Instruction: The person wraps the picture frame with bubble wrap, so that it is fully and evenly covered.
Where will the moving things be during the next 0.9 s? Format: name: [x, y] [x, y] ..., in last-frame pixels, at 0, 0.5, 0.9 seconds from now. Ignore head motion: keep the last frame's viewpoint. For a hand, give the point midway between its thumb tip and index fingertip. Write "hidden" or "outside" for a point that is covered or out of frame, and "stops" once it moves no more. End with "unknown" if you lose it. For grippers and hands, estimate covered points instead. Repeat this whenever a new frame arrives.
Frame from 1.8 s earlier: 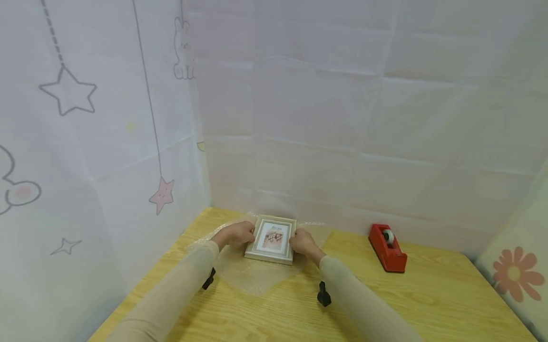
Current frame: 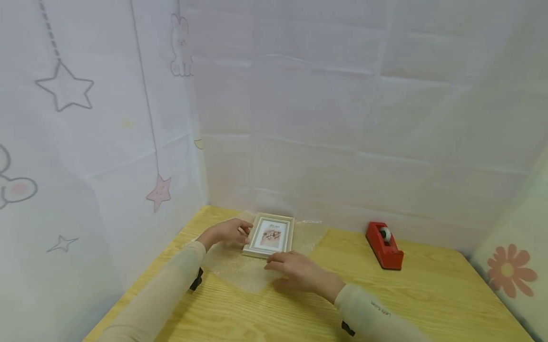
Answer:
clear bubble wrap sheet: [261, 255] [262, 246] [265, 243]
right hand: [263, 277] [265, 261] [269, 246]

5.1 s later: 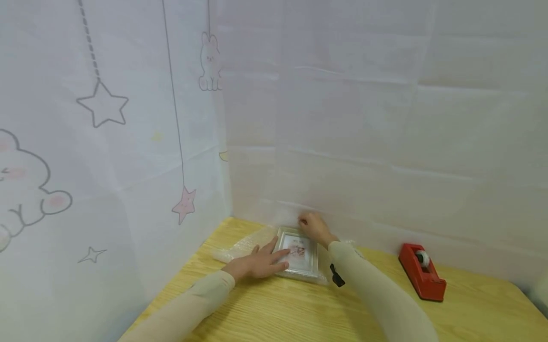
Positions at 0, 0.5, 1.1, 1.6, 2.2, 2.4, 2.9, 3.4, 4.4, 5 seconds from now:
right hand: [293, 224] [292, 230] [290, 242] [290, 244] [309, 242] [324, 241] [349, 250] [338, 251] [333, 242] [317, 228]

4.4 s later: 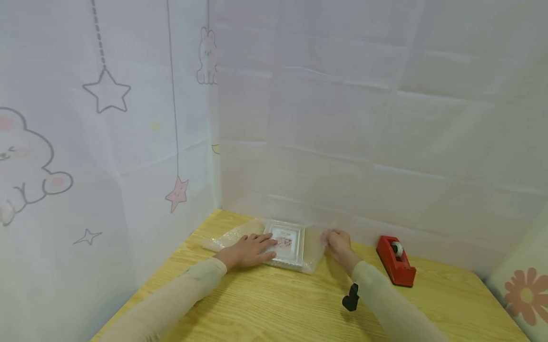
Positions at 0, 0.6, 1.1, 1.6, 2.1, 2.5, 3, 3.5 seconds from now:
right hand: [318, 234] [303, 220] [287, 225] [279, 231] [279, 238] [281, 239] [276, 238] [274, 241]

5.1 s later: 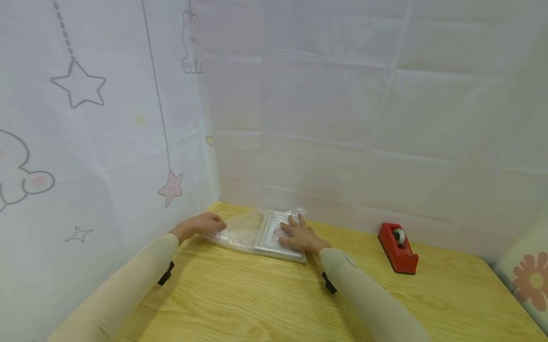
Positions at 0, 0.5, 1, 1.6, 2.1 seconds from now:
clear bubble wrap sheet: [269, 235] [270, 233] [273, 234] [278, 235] [280, 234]
left hand: [215, 228] [227, 216] [239, 214] [258, 219] [267, 222]

